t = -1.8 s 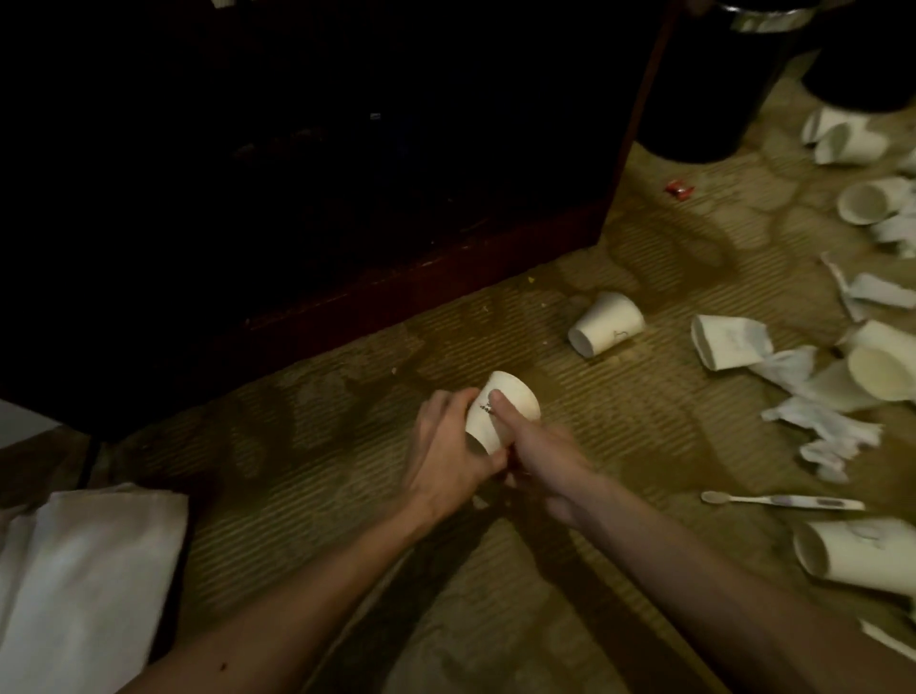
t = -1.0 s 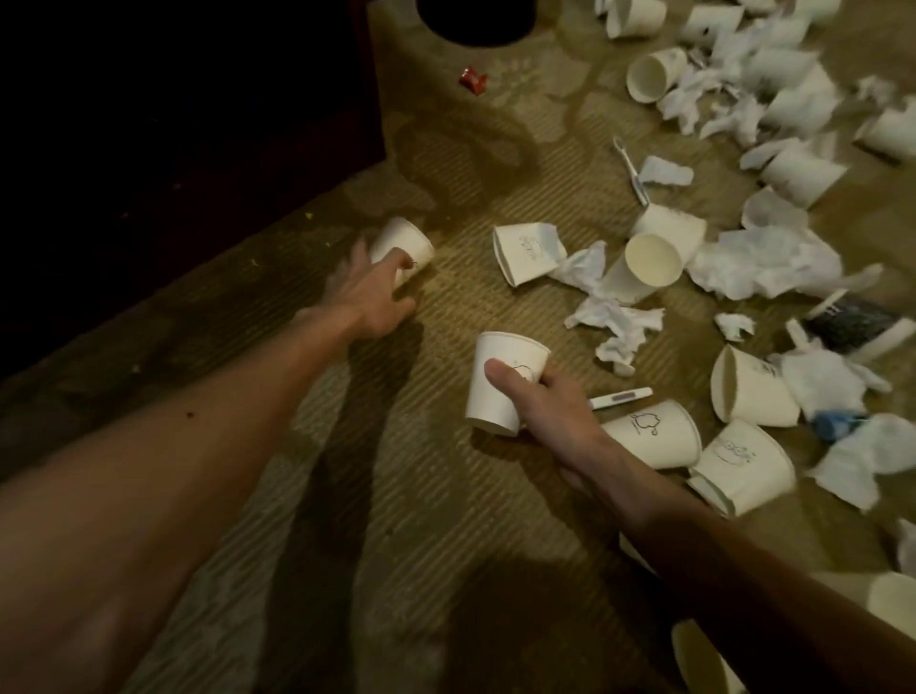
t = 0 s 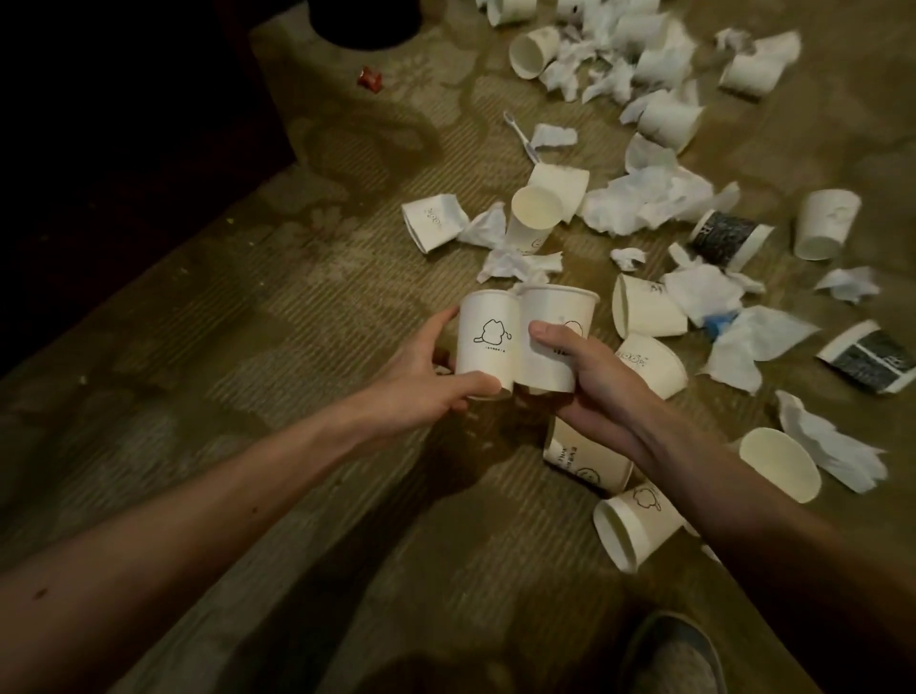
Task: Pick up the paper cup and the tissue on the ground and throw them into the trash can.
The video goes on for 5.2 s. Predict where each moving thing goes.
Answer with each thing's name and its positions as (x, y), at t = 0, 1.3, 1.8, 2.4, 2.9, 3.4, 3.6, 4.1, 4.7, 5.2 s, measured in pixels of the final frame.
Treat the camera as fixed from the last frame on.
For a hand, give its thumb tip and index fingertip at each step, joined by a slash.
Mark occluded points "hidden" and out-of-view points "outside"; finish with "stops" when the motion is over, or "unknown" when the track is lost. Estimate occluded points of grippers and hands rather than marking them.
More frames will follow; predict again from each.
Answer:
white paper cup with cartoon print: (554, 338) (682, 336) (687, 349) (746, 384) outside (809, 542) (797, 519) (838, 423) hidden hidden
white paper cup with cat drawing: (488, 341) (491, 389) (496, 402) (530, 349) (784, 406) (760, 431) (758, 432) (824, 332) hidden hidden
white toothbrush: hidden (510, 343) (516, 377) (527, 306) (728, 369) (689, 383) (685, 386) (720, 311) outside hidden
crumpled white tissue: hidden (755, 538) (755, 538) (755, 538) (755, 538) (717, 503) (699, 522) (715, 428) hidden hidden
left hand: (500, 388)/(463, 301) (461, 426)/(482, 385) (480, 452)/(470, 395) (554, 367)/(524, 366) (771, 439)/(756, 451) (757, 453)/(722, 468) (751, 454)/(732, 479) (772, 388)/(775, 389) unknown
right hand: (523, 334)/(513, 324) (649, 328)/(640, 323) (655, 341)/(646, 330) (715, 374)/(699, 365) (915, 528)/(888, 497) (799, 522)/(756, 502) (808, 503)/(724, 485) (831, 417)/(805, 395) unknown

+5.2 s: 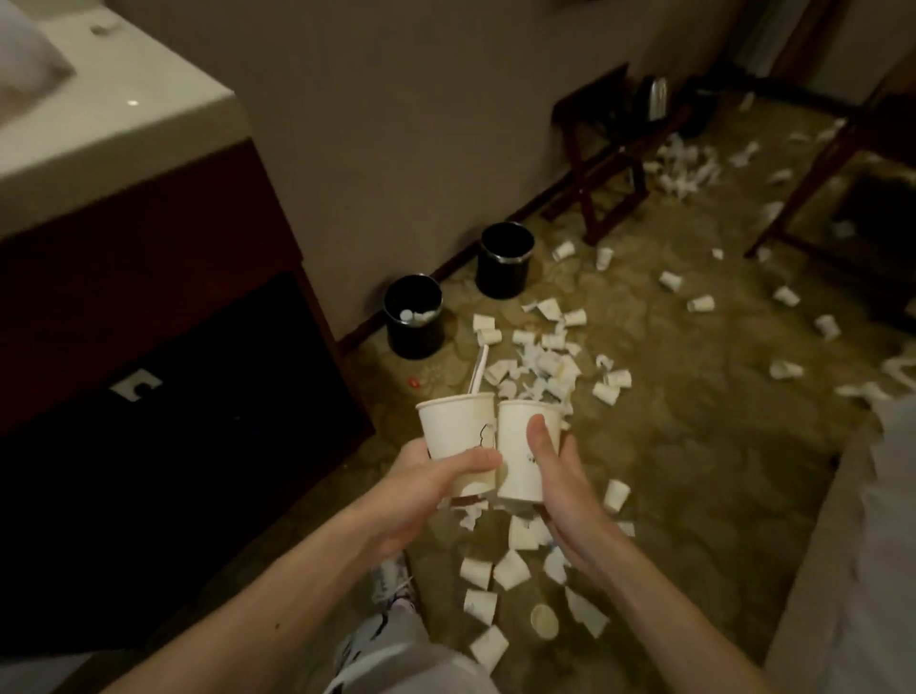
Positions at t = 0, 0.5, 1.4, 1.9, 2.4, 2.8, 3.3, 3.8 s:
white paper cup with cartoon print: (527, 449) (463, 275) (452, 215) (426, 272) (419, 292) hidden hidden hidden
white paper cup with cat drawing: (461, 441) (413, 246) (421, 214) (404, 265) (400, 294) hidden hidden hidden
white toothbrush: (478, 369) (426, 203) (418, 199) hidden hidden hidden hidden hidden
crumpled white tissue: hidden hidden (448, 255) (428, 301) (419, 318) hidden hidden hidden
left hand: (502, 459)/(488, 440) (436, 240)/(439, 254) (441, 205)/(417, 229) (420, 260)/(413, 275) (413, 290)/(406, 306) (409, 289)/(403, 291) (449, 239)/(438, 233) (489, 330)/(472, 322)
right hand: (534, 421)/(536, 417) (461, 249)/(471, 271) (450, 198)/(465, 220) (432, 266)/(434, 278) (426, 287)/(425, 303) (427, 296)/(428, 297) (450, 295)/(451, 294) (485, 394)/(487, 395)

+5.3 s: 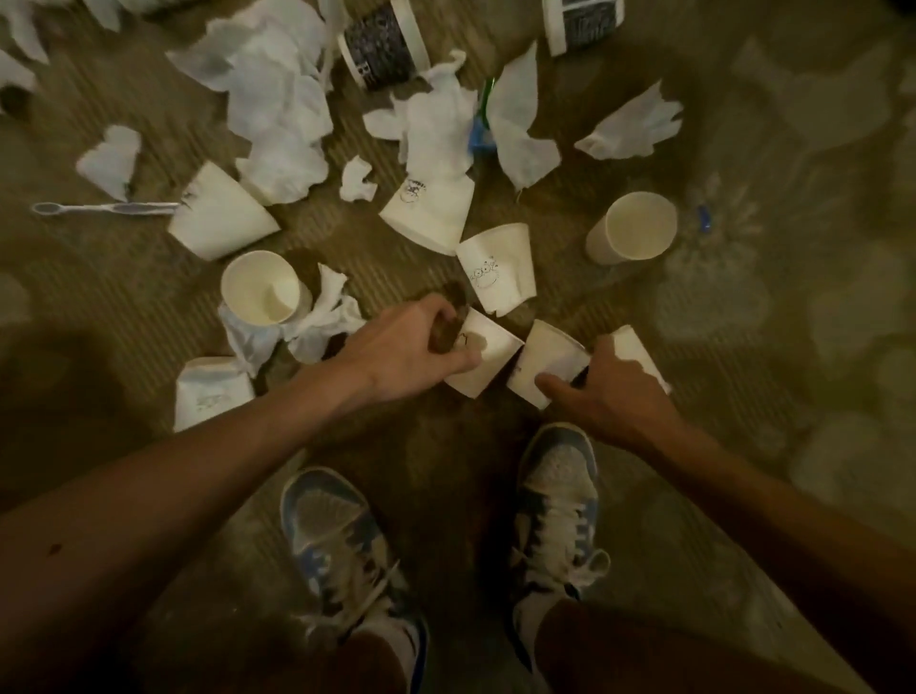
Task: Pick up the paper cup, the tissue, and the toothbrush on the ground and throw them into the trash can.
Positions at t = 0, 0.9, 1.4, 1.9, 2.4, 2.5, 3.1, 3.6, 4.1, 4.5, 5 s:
white paper cup with cat drawing: (481, 352) (423, 329) (398, 287) (389, 286) (368, 280) (364, 280) (93, 92) outside outside outside outside
white paper cup with lettering: (548, 363) (486, 315) (418, 222) (357, 208) (333, 207) (330, 209) outside hidden hidden hidden hidden
white paper cup with smiley and lettering: (263, 291) (263, 291) (263, 291) (263, 291) (270, 289) (273, 288) (94, 150) outside outside outside outside
left hand: (483, 351)/(455, 313) (439, 330)/(433, 308) (427, 292)/(414, 247) (404, 337)/(383, 245) (302, 359)/(280, 296) (298, 345)/(278, 297) (44, 167)/outside outside unknown
right hand: (538, 375)/(582, 350) (489, 324)/(516, 272) (363, 262)/(410, 164) (344, 287)/(366, 211) (301, 274)/(345, 199) (299, 273)/(341, 203) outside outside unknown

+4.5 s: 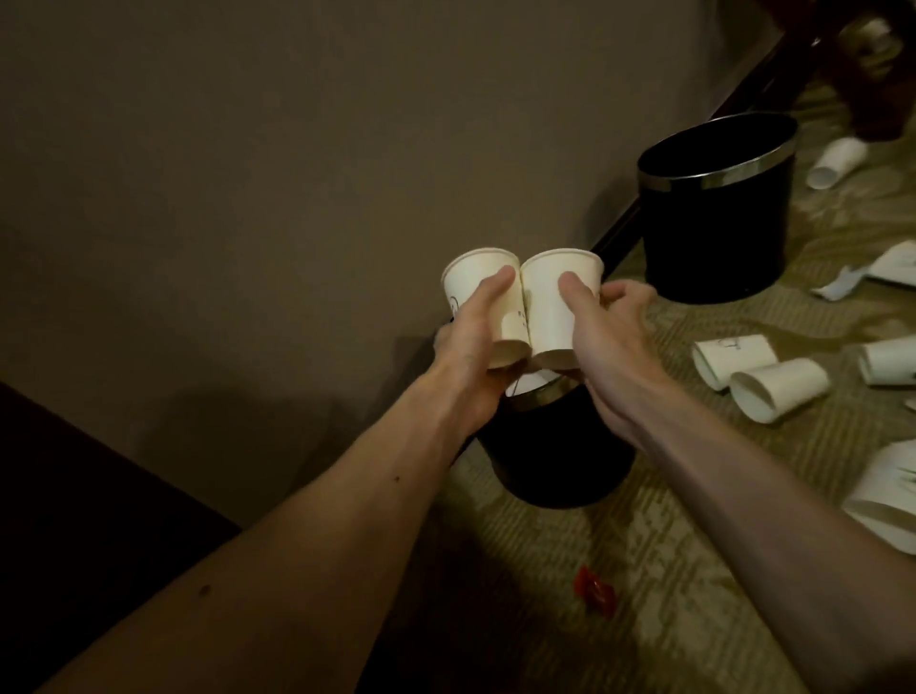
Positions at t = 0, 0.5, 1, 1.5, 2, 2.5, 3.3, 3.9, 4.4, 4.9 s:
white paper cup with cat drawing: (560, 306) (568, 354) hidden hidden hidden hidden hidden hidden hidden hidden
white paper cup with smiley and lettering: (487, 305) (533, 350) (533, 350) hidden hidden hidden hidden hidden hidden hidden
left hand: (523, 273)/(513, 303) (497, 309)/(505, 335) outside outside outside unknown
right hand: (570, 276)/(592, 285) (566, 337)/(552, 358) outside outside unknown

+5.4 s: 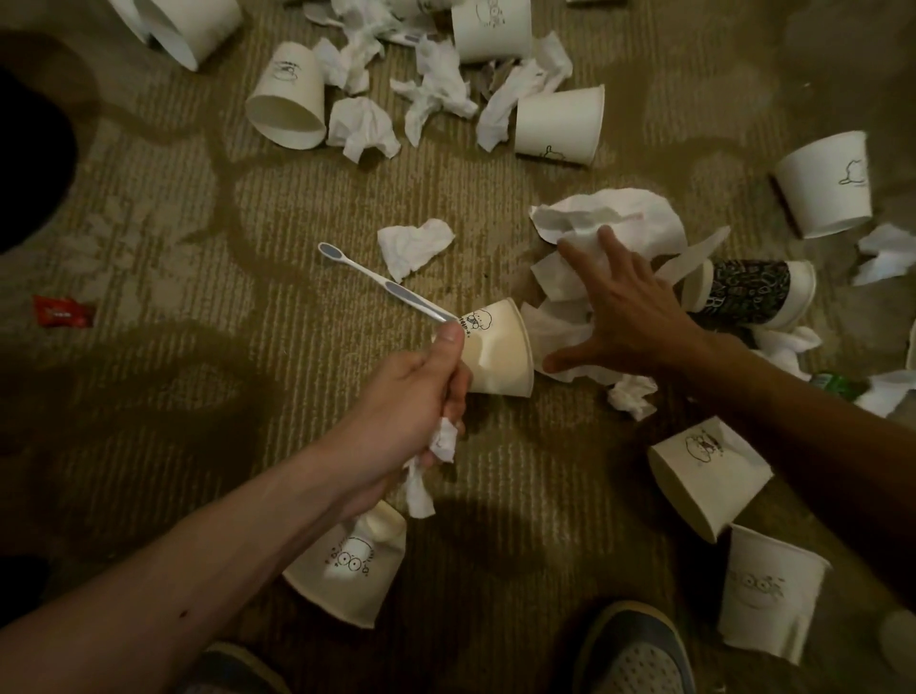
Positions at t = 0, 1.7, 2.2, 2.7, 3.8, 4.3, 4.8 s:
twisted white tissue: (432, 455) hidden (413, 339) hidden hidden hidden hidden
large crumpled white tissue: (601, 272) hidden (556, 395) (483, 291) (97, 88) outside outside
white cotton swab: hidden (398, 287) (404, 304) (331, 186) hidden hidden hidden
left hand: (458, 319)/(467, 402) (457, 218)/(529, 301) (535, 360)/(449, 348) (422, 208)/(424, 258) outside unknown

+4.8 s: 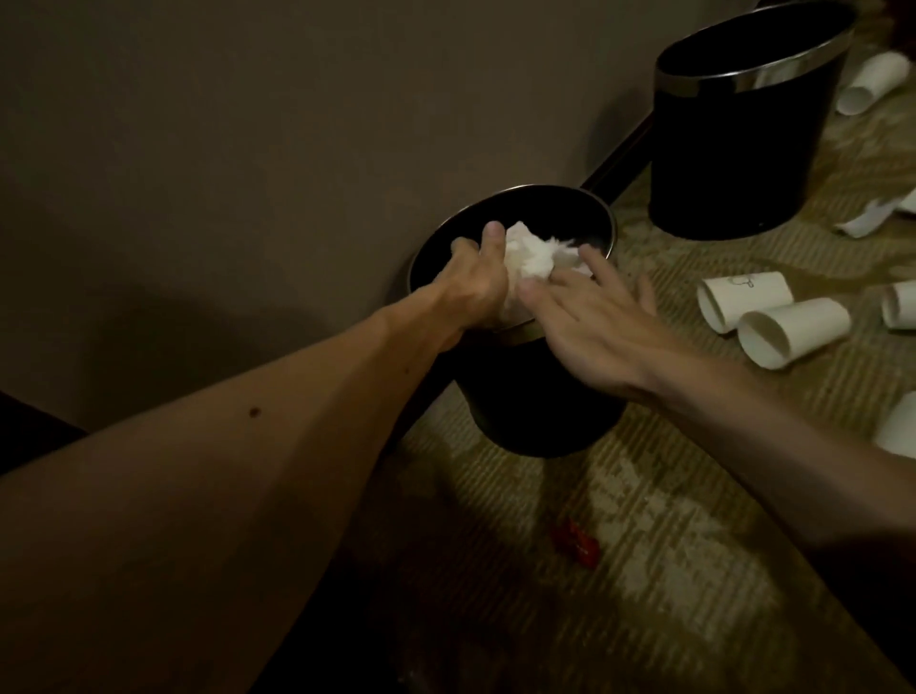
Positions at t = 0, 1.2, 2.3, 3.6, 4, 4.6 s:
left hand: (489, 222)/(471, 257) outside unknown
right hand: (524, 266)/(505, 286) outside outside outside outside outside

